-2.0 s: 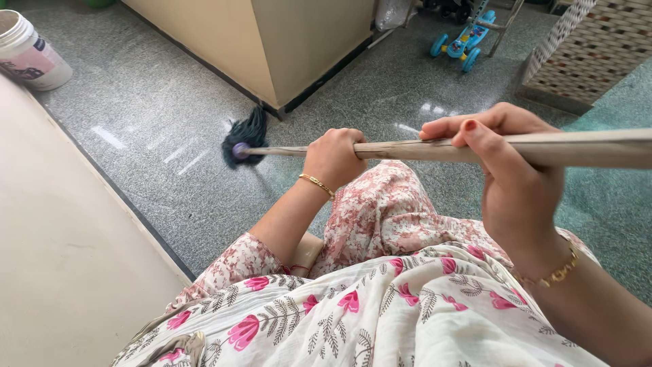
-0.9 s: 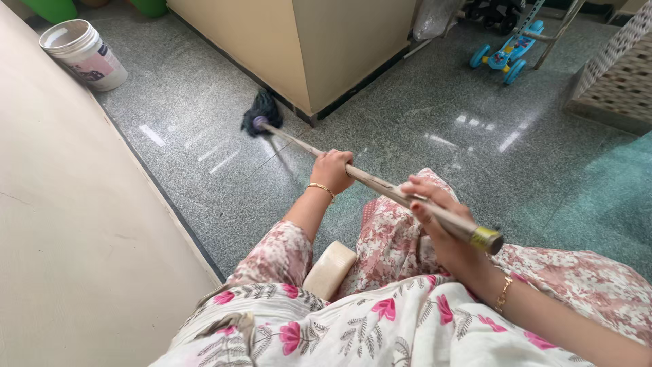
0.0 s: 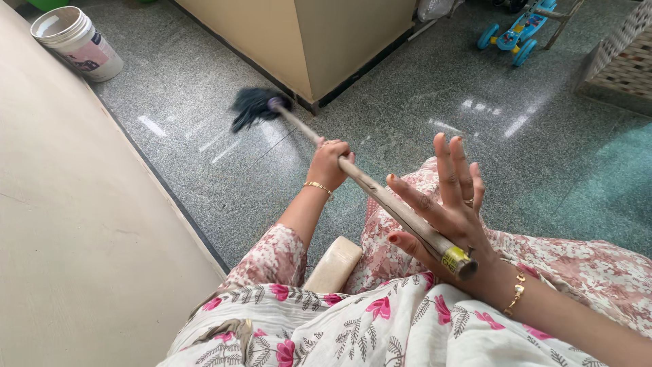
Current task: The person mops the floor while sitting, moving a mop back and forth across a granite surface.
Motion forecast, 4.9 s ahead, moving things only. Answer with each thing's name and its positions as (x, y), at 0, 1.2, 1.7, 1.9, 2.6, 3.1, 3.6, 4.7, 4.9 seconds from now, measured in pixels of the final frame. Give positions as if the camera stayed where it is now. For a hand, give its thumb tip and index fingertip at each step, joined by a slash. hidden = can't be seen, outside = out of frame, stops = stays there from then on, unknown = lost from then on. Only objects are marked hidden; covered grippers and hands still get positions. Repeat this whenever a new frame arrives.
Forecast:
string mop with wooden handle: (315, 139) (358, 156) (297, 204) (259, 229) (344, 148) (292, 176) (318, 150) (273, 165) (309, 156)
left hand: (352, 154)/(347, 158) (407, 182)/(400, 181) (421, 237)/(409, 224) (398, 260)/(407, 233) (390, 176)/(397, 163) (347, 187)/(348, 184) (368, 177)/(369, 170) (331, 208)/(351, 163) (357, 193)/(371, 164)
right hand: (394, 238)/(393, 184) (495, 249)/(518, 215) (524, 195)/(537, 155) (505, 185)/(510, 151) (430, 231)/(414, 215) (439, 207)/(430, 190) (420, 250)/(416, 240) (405, 257)/(390, 232) (404, 259)/(388, 238)

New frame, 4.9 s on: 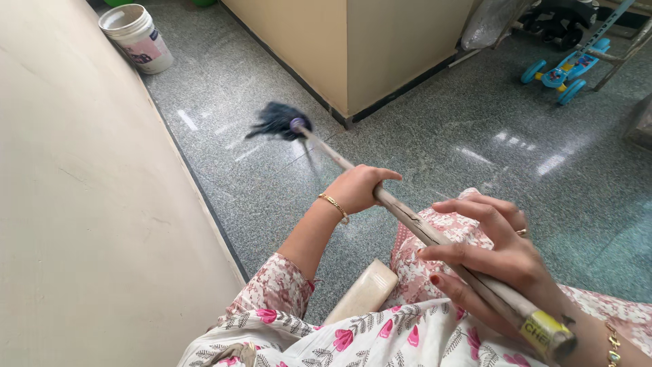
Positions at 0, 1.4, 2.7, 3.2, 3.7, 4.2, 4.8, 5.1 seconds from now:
string mop with wooden handle: (345, 165) (325, 159) (309, 164) (335, 159) (295, 194) (321, 170) (349, 173) (320, 230)
left hand: (385, 205)/(402, 178) (356, 180)/(356, 164) (358, 177)/(343, 152) (370, 186)/(363, 179) (353, 207)/(343, 198) (363, 184)/(355, 182) (408, 194)/(399, 189) (386, 229)/(381, 228)
right hand: (440, 279)/(426, 256) (415, 255)/(412, 228) (417, 224)/(406, 213) (390, 253)/(391, 228) (457, 208)/(442, 195) (404, 255)/(397, 247) (577, 233)/(545, 242) (611, 221)/(588, 229)

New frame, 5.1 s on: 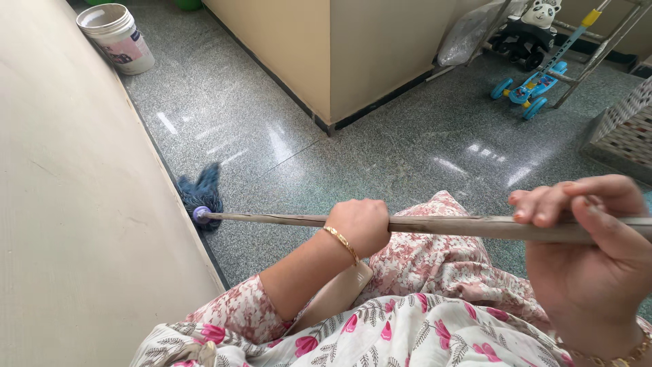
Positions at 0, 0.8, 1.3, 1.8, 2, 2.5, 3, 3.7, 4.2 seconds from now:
string mop with wooden handle: (318, 221) (390, 161) (359, 155) (318, 153) (294, 172) (335, 160) (345, 178) (361, 182) (371, 170)
left hand: (381, 225)/(376, 224) (426, 184)/(425, 179) (395, 173)/(382, 176) (361, 164)/(351, 173) (342, 174)/(335, 184) (373, 180)/(365, 184) (391, 211)/(386, 209) (402, 226)/(407, 204) (399, 222)/(400, 216)
right hand: (586, 212)/(566, 219) (501, 229)/(505, 233) (425, 233)/(424, 225) (437, 221)/(425, 211) (445, 217)/(431, 206) (437, 262)/(435, 248) (529, 242)/(519, 235) (532, 296)/(524, 274) (510, 293)/(508, 267)

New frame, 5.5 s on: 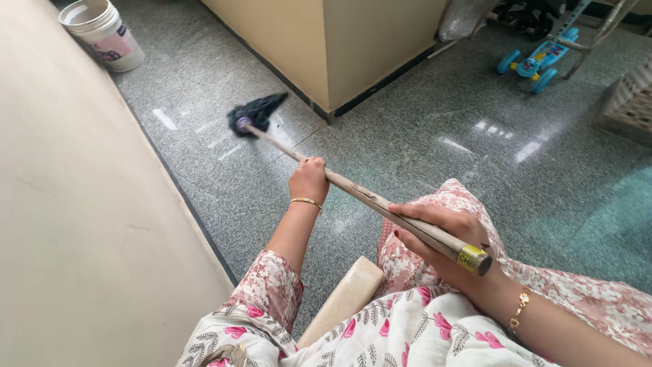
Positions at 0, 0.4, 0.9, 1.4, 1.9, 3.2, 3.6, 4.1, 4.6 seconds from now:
string mop with wooden handle: (297, 157) (271, 180) (329, 151) (281, 187) (302, 160) (276, 202) (254, 215) (239, 188) (325, 152)
left hand: (324, 172)/(322, 172) (300, 183)/(299, 184) (370, 180)/(348, 177) (336, 207)/(326, 200) (345, 178)/(338, 173) (340, 232)/(336, 226) (336, 241)/(331, 231) (295, 215)/(298, 193) (348, 176)/(344, 169)
right hand: (399, 236)/(393, 211) (398, 233)/(389, 207) (404, 270)/(398, 252) (463, 230)/(445, 216) (414, 247)/(406, 233) (540, 256)/(533, 240) (584, 216)/(550, 204) (382, 255)/(371, 232) (392, 272)/(382, 258)

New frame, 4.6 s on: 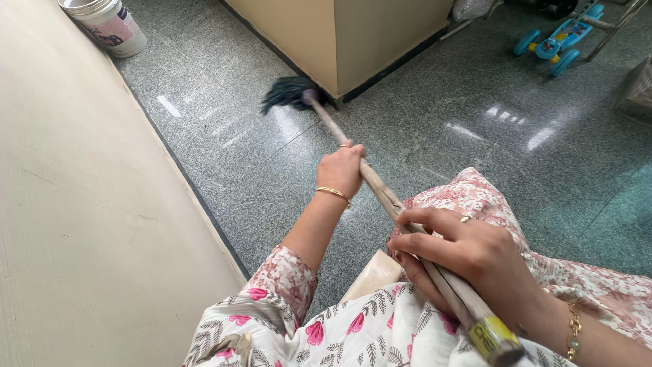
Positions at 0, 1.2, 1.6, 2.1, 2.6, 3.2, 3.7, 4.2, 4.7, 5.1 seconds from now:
string mop with wooden handle: (342, 140) (269, 170) (322, 137) (326, 146) (266, 161) (336, 114) (351, 168) (404, 198) (546, 156) (512, 188)
left hand: (362, 165)/(358, 158) (310, 184)/(301, 166) (360, 162)/(343, 137) (392, 167)/(377, 177) (312, 170)/(309, 164) (365, 133)/(359, 130) (397, 182)/(387, 179) (440, 195)/(434, 192) (523, 180)/(522, 177) (554, 207)/(543, 197)
right hand: (410, 264)/(401, 250) (408, 247)/(394, 207) (403, 285)/(394, 208) (540, 214)/(553, 165) (459, 195)/(450, 174) (433, 218)/(423, 193) outside outside (601, 265)/(622, 258) outside

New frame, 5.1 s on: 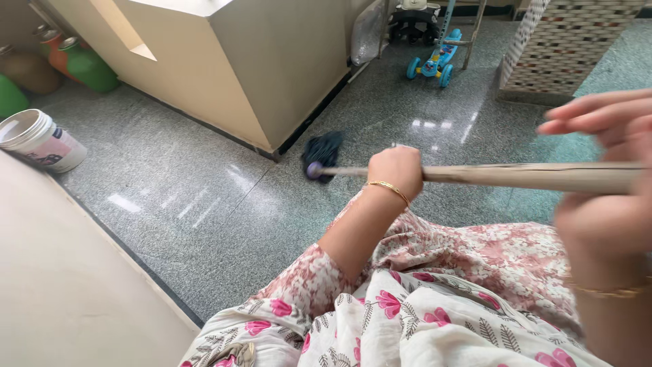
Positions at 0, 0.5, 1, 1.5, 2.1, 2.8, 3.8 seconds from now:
string mop with wooden handle: (361, 171) (345, 206) (417, 168) (581, 217) (432, 171) (507, 207) (408, 174)
left hand: (417, 178)/(409, 174) (423, 209)/(405, 199) (436, 193)/(430, 181) (536, 250)/(535, 242) (428, 201)/(421, 175) (478, 236)/(487, 228) (415, 201)/(414, 193)
right hand: (573, 130)/(540, 140) (631, 134)/(595, 152) (443, 256)/(454, 259) (459, 304)/(464, 299) (457, 249)/(464, 245) (427, 262)/(437, 267) (449, 252)/(451, 247)

